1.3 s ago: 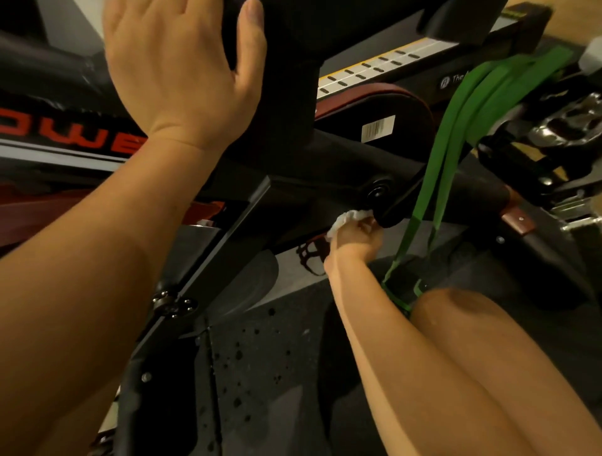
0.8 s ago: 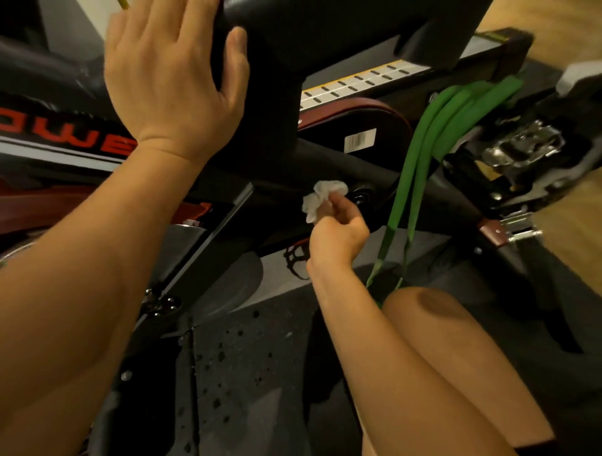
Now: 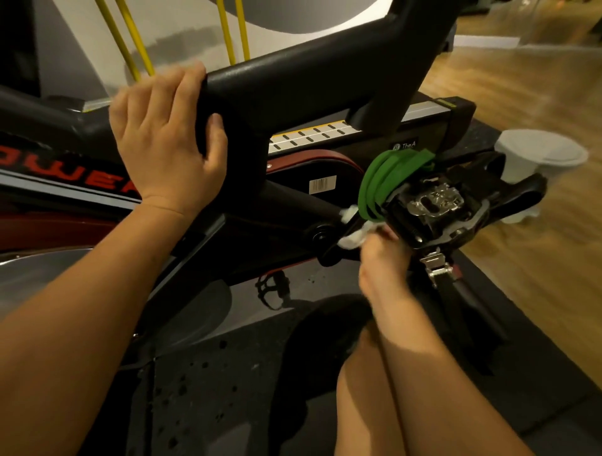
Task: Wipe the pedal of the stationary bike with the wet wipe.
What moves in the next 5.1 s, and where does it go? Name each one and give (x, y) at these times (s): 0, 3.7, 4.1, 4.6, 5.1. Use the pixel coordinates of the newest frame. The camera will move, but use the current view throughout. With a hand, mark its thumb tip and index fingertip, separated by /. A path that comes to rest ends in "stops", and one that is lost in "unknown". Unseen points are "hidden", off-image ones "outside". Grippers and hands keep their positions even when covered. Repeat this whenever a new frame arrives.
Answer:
white wet wipe: (357, 230) (353, 310) (205, 333) (171, 354) (167, 367)
black bike pedal with toe cage and straps: (444, 205) (303, 237) (156, 300) (138, 353) (240, 335)
left hand: (211, 109)/(187, 61) (252, 273)/(256, 208) (189, 318)/(158, 240) (175, 353)/(126, 288) (192, 359)/(187, 326)
right hand: (352, 239)/(356, 227) (386, 312)/(390, 300) (184, 301)/(140, 303) (176, 341)/(155, 312) (176, 367)/(157, 329)

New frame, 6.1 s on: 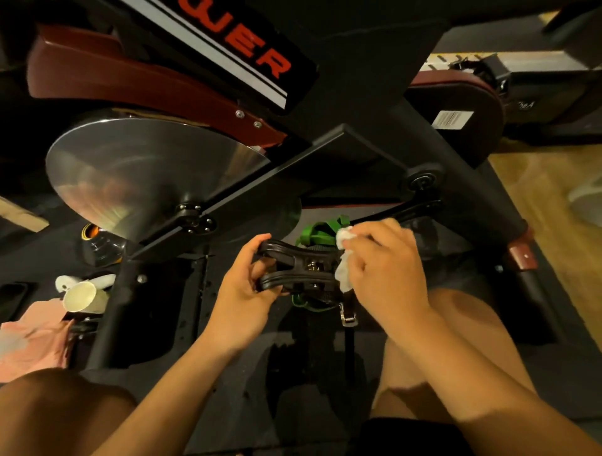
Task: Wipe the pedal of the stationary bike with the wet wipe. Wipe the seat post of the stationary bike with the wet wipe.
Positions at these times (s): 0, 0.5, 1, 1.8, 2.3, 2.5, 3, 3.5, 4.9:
white wet wipe: (344, 260) (259, 251) (298, 289) (316, 317) (350, 275) (353, 291) (440, 154) (453, 195) (507, 198)
black bike pedal with toe cage and straps: (309, 269) (327, 265) (309, 264) (309, 265) (304, 272) (320, 274) (320, 274) (320, 274) hidden
left hand: (274, 290)/(273, 237) (264, 297)/(271, 255) (272, 296)/(267, 243) (264, 306)/(262, 247) (272, 299)/(255, 242) (288, 298)/(294, 215) (370, 277)/(354, 241) (392, 256)/(383, 211) (459, 218)/(451, 216)
right hand: (368, 267)/(358, 261) (268, 291)/(263, 277) (295, 334)/(289, 310) (298, 405)/(289, 356) (360, 266)/(351, 262) (346, 254)/(343, 240) (432, 161)/(441, 138) (463, 189)/(472, 163) (504, 191)/(500, 197)

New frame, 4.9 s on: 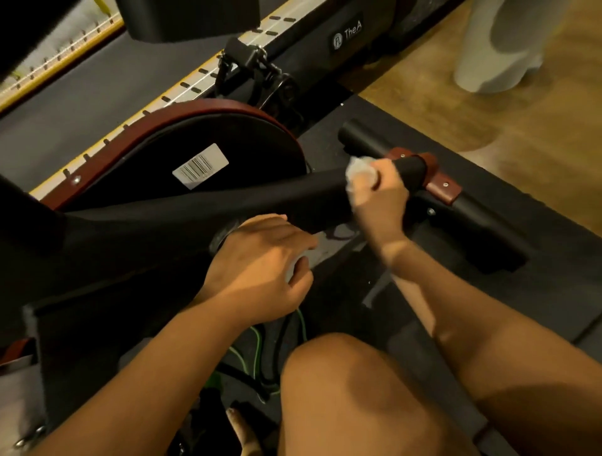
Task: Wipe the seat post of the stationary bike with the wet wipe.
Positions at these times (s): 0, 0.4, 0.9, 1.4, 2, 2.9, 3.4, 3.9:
white wet wipe: (359, 176) (365, 158) (364, 192) (367, 189) (348, 183) (395, 181) (392, 179) (389, 161)
left hand: (305, 260)/(306, 249) (305, 254)/(308, 235) (308, 256)/(309, 220) (309, 252)/(306, 223) (302, 250)/(306, 220) (302, 251)/(305, 223) (299, 249)/(304, 222) (295, 247)/(302, 222)
right hand: (350, 171)/(352, 178) (369, 156)/(370, 169) (370, 187)/(366, 192) (381, 180)/(374, 188) (349, 176)/(347, 186) (398, 181)/(406, 184) (403, 176)/(391, 198) (395, 161)/(398, 163)

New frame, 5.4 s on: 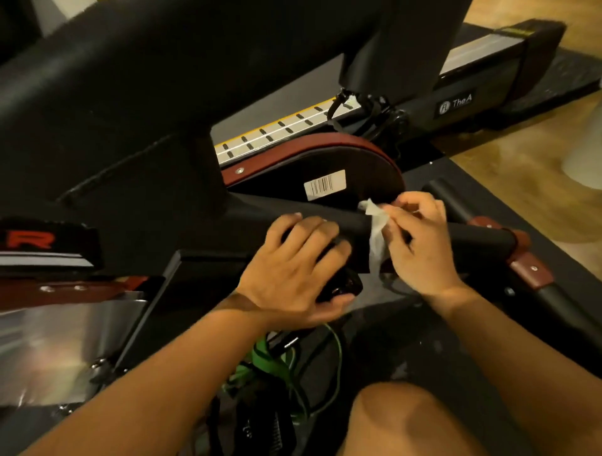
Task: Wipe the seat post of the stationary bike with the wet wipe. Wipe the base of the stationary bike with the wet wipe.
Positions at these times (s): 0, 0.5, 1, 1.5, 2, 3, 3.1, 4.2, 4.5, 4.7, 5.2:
white wet wipe: (377, 233) (348, 223) (344, 195) (270, 190) (252, 197) (253, 179) (241, 180) (167, 341) (44, 437) outside outside
left hand: (346, 287)/(340, 243) (311, 285)/(309, 257) (268, 260)/(278, 236) (267, 253)/(272, 241) (281, 268)/(279, 269) (288, 255)/(282, 260) (282, 247)/(275, 256) (159, 333)/(183, 342) (32, 436)/(38, 424) outside outside
right hand: (387, 215)/(381, 208) (358, 206)/(350, 201) (345, 189)/(343, 186) (283, 181)/(275, 168) (257, 191)/(251, 186) (281, 191)/(266, 186) (242, 222)/(243, 220) (164, 357)/(131, 356) (83, 375)/(58, 372) (67, 313)/(59, 310) (80, 312)/(67, 313)

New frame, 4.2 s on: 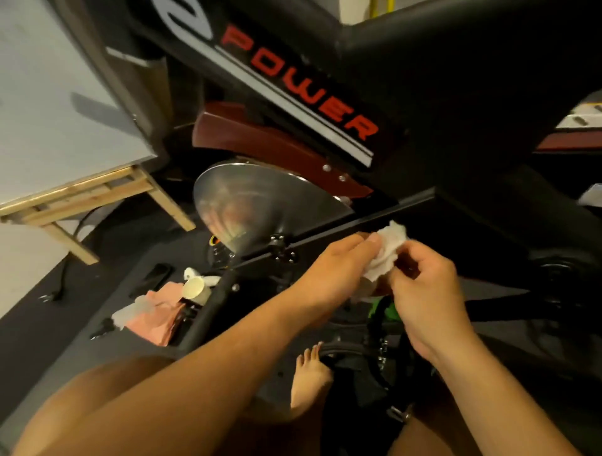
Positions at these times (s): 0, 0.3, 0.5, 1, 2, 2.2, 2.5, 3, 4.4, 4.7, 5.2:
white wet wipe: (385, 251) (277, 262) (219, 259) (229, 227) (311, 243) (330, 253) (335, 257) (297, 232) (171, 287) (192, 327) (207, 303)
left hand: (379, 242)/(388, 260) (272, 257)/(278, 253) (227, 253)/(226, 245) (227, 227)/(234, 237) (269, 213)/(269, 219) (293, 251)/(286, 267) (287, 224)/(299, 236) (274, 214)/(283, 232) (151, 272)/(139, 268) (165, 320)/(180, 315) (194, 330)/(186, 321)
right hand: (375, 261)/(365, 246) (323, 239)/(317, 228) (328, 192)/(327, 187) (328, 196)/(326, 192) (325, 231)/(311, 238) (353, 216)/(326, 223) (340, 231)/(325, 238) (366, 209)/(334, 211) (197, 268)/(198, 262) (223, 310)/(211, 312) (209, 328)/(213, 304)

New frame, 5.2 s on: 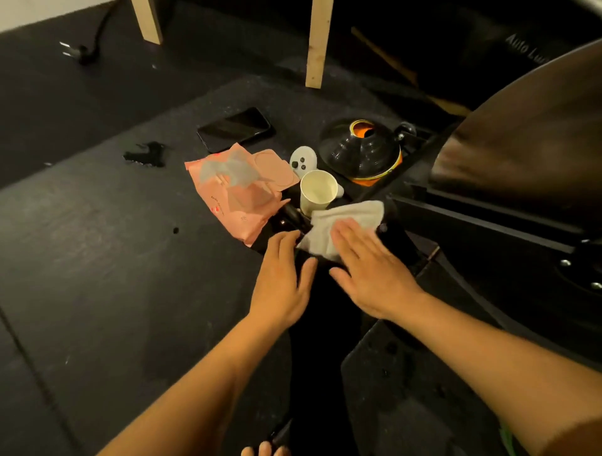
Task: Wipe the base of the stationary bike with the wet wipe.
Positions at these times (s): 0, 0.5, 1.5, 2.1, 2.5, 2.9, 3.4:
white wet wipe: (340, 226) (353, 212) (363, 193) (350, 210) (362, 249) (333, 219) (356, 216)
left hand: (313, 258)/(300, 232) (287, 233)/(289, 216) (326, 245)/(321, 228) (331, 248)/(322, 226) (322, 240)/(323, 220) (314, 241)/(316, 221) (319, 237)/(309, 224)
right hand: (334, 266)/(341, 230) (359, 244)/(359, 211) (372, 224)/(363, 182) (350, 267)/(361, 209) (355, 256)/(361, 237) (327, 272)/(324, 230) (358, 271)/(350, 218)

